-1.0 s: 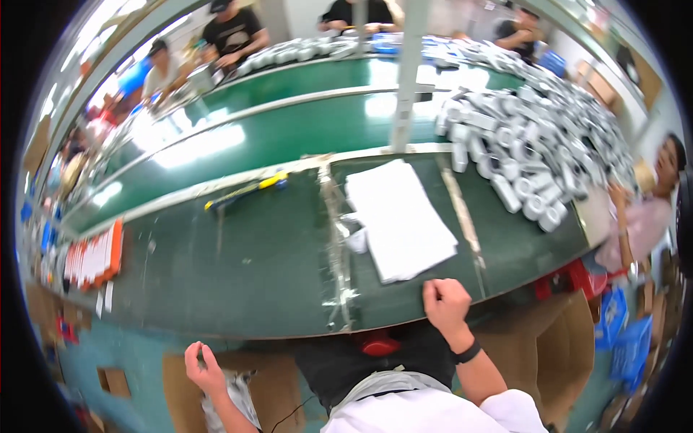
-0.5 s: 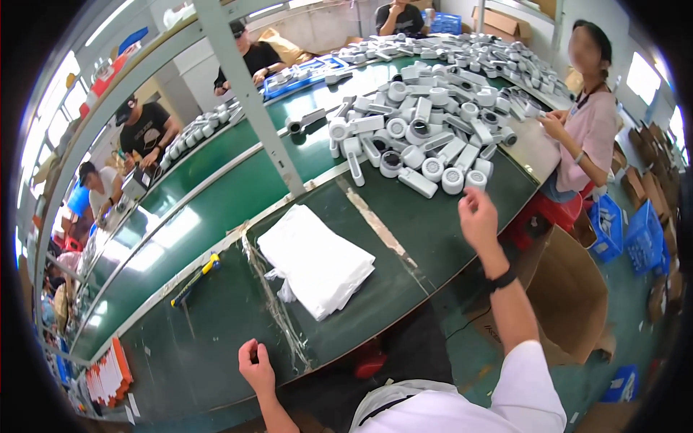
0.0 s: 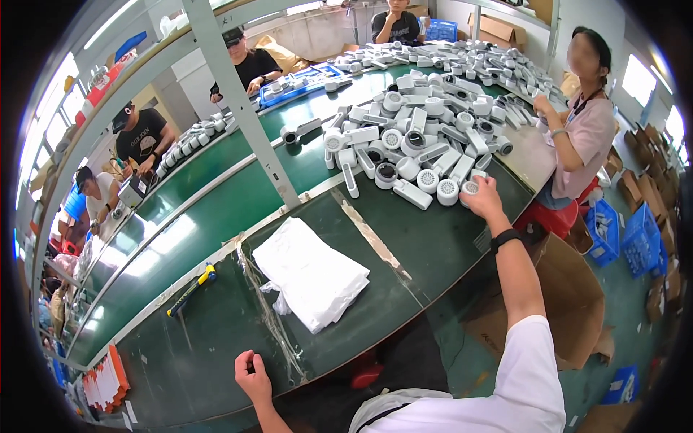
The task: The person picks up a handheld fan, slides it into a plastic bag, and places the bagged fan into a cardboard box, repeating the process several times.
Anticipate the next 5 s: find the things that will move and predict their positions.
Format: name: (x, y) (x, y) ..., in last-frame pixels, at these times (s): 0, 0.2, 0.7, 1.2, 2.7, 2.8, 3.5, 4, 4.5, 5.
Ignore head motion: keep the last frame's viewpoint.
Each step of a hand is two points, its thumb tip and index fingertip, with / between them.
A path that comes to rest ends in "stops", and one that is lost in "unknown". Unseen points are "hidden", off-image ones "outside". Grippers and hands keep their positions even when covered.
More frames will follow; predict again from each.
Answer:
white handheld fan: (453, 183) (453, 183) (453, 183) (423, 203) (329, 346) (330, 344) (399, 304) (403, 303) (399, 306) (369, 322)
white handheld fan: (471, 187) (467, 193) (420, 229) stops
right hand: (463, 192)/(477, 176) (458, 202)/(473, 185) (439, 220)/(450, 202) (452, 204)/(455, 193) (347, 378)/(332, 354) (347, 377)/(333, 353) (391, 334)/(390, 311) (392, 329)/(398, 314) (390, 332)/(392, 313) (381, 340)/(373, 313)

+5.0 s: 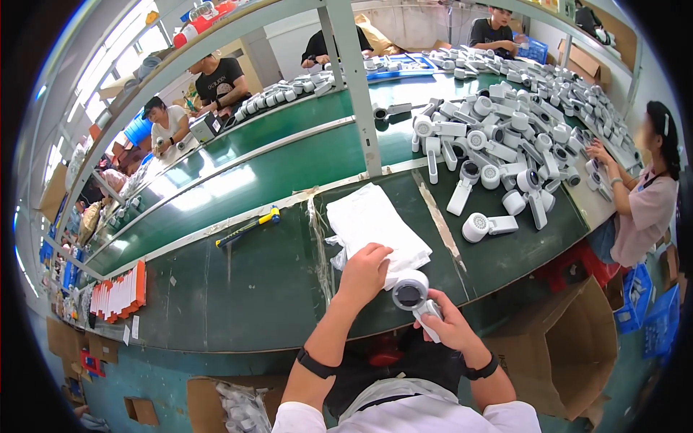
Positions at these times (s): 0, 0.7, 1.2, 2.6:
white handheld fan: (417, 300) (407, 288) (417, 303) (421, 267)
translucent plastic bag: (377, 235) (377, 234) (380, 239) (421, 265)
left hand: (386, 260)/(390, 250) (376, 273)/(380, 256) (387, 267)/(387, 264) (422, 324)/(422, 319)
right hand: (422, 319)/(422, 293) (421, 300)/(426, 256) (430, 316)/(433, 270) (418, 283)/(434, 260)

